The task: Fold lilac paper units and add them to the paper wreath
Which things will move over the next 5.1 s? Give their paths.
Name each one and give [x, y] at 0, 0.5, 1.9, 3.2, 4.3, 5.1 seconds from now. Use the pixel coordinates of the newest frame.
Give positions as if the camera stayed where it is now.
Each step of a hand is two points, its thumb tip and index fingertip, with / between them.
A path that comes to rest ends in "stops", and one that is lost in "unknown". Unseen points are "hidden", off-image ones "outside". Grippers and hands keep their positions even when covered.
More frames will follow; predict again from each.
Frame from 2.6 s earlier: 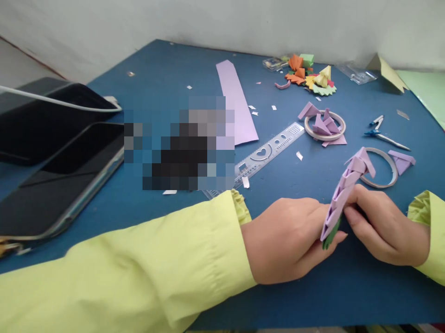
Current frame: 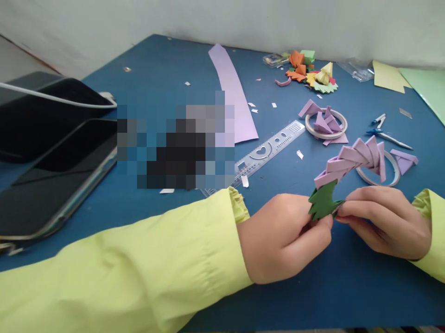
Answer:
lilac and green paper wreath: [338, 166] [337, 167] [343, 179] [331, 159] [337, 165] [342, 168]
left hand: [328, 219]/[320, 244] [327, 221]/[322, 245] [331, 236]/[327, 265] [334, 219]/[322, 254] [333, 223]/[325, 257] [332, 230]/[321, 254]
right hand: [345, 216]/[336, 214] [346, 219]/[338, 214] [357, 217]/[344, 223] [351, 225]/[342, 214] [353, 224]/[340, 225] [351, 225]/[343, 221]

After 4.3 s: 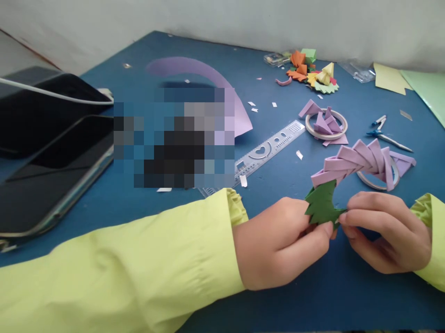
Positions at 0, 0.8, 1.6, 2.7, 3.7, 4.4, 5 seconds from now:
lilac and green paper wreath: [337, 166] [341, 170] [344, 172] [346, 172] [348, 168] [350, 168] [354, 171]
left hand: [331, 226]/[322, 260] [329, 233]/[318, 257] [329, 234]/[322, 253] [331, 236]/[325, 257] [328, 230]/[321, 252] stops

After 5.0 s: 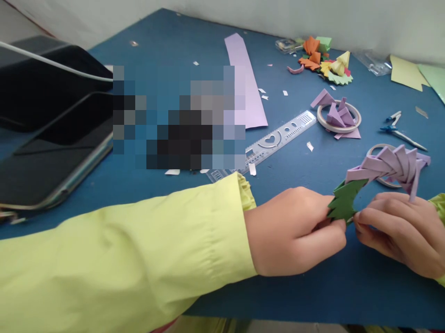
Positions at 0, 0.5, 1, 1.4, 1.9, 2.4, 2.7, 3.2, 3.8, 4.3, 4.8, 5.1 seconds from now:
lilac and green paper wreath: [371, 166] [367, 160] [372, 167] [378, 171] [369, 158] [376, 168] [381, 171] [383, 173] [367, 157] [378, 170] [371, 159] [374, 165]
right hand: [361, 221]/[352, 220] [363, 225]/[355, 217] [364, 228]/[351, 221] [361, 225]/[352, 220] [366, 231]/[355, 220] [366, 231]/[350, 221] [360, 230]/[352, 225] [361, 229]/[354, 225] [363, 237]/[355, 233] [368, 230]/[351, 222] [362, 232]/[350, 227] [367, 225]/[351, 219]

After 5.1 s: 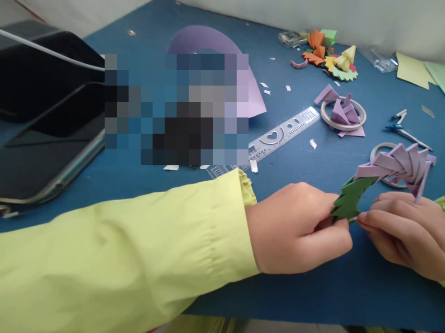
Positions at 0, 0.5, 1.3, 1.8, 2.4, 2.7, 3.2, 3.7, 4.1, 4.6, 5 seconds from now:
lilac and green paper wreath: [380, 164] [379, 159] [366, 148] [374, 155] [333, 126] [331, 120] [327, 121] [330, 132] [313, 128] [317, 129] [323, 138]
folded lilac paper unit: [431, 160] [431, 160] [431, 160] [431, 160] [431, 160] [437, 150] [444, 138] outside outside [419, 188] [406, 193]
white tape backing scrap: hidden hidden hidden [358, 219] [345, 225] stops
left hand: [341, 227]/[328, 246] [344, 224]/[332, 245] [345, 217]/[336, 242] [344, 220]/[332, 245] [341, 189]/[332, 220] [338, 184]/[332, 213] [335, 185]/[331, 215] [361, 202]/[355, 221] [374, 194]/[370, 203] [370, 195]/[361, 203] [367, 199]/[360, 210]
right hand: [371, 225]/[355, 219] [367, 228]/[349, 216] [363, 224]/[353, 219] [374, 226]/[353, 224] [359, 224]/[354, 223] [402, 155]/[403, 148] [434, 144]/[435, 147] [410, 198]/[416, 203] [424, 191]/[414, 198] [393, 192]/[378, 198] [389, 199]/[390, 215]

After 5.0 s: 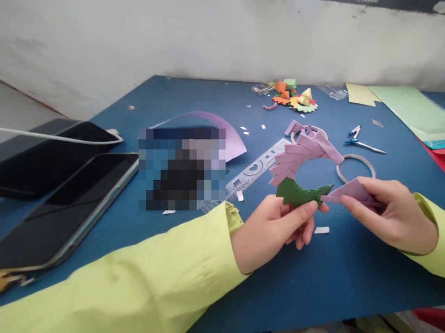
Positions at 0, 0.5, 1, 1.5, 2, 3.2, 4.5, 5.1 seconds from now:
lilac and green paper wreath: [286, 164] [292, 167] [293, 172] [288, 167] [293, 172] [299, 176] [289, 165] [298, 161]
folded lilac paper unit: [349, 192] [348, 198] [347, 206] [343, 219] [350, 198] [349, 203] [336, 198] [332, 207]
left hand: [325, 203]/[328, 214] [321, 209]/[325, 223] [321, 208]/[327, 221] [320, 206]/[302, 245] [318, 211]/[327, 221] [319, 211]/[324, 226] [328, 208]/[327, 224] [329, 208]/[325, 241]
right hand: [344, 199]/[349, 212] [336, 205]/[327, 208] [342, 209]/[337, 211] [357, 221]/[339, 217] [341, 205]/[333, 208] [335, 212]/[330, 211] [333, 205]/[326, 215] [334, 215]/[329, 203]

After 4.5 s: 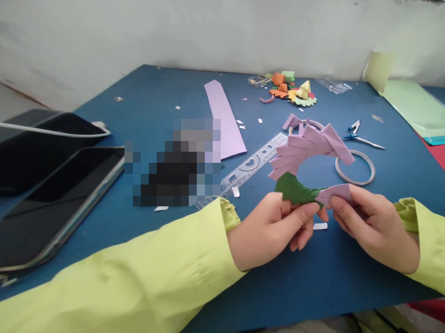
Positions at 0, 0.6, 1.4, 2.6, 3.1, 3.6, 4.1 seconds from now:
lilac and green paper wreath: [287, 160] [296, 156] [312, 188] [309, 233] stops
folded lilac paper unit: [335, 194] [331, 204] [351, 228] [336, 226] [342, 226] [341, 236] [335, 236]
left hand: [326, 205]/[325, 221] [328, 205]/[323, 238] [322, 233]/[295, 265] [330, 232]/[315, 260] [331, 228]/[322, 253] [328, 230]/[312, 268] [328, 232]/[318, 262]
right hand: [331, 202]/[324, 211] [333, 211]/[328, 200] [356, 230]/[333, 220] [322, 236]/[353, 255] [337, 235]/[324, 227] [330, 224]/[354, 239] [329, 229]/[352, 240]

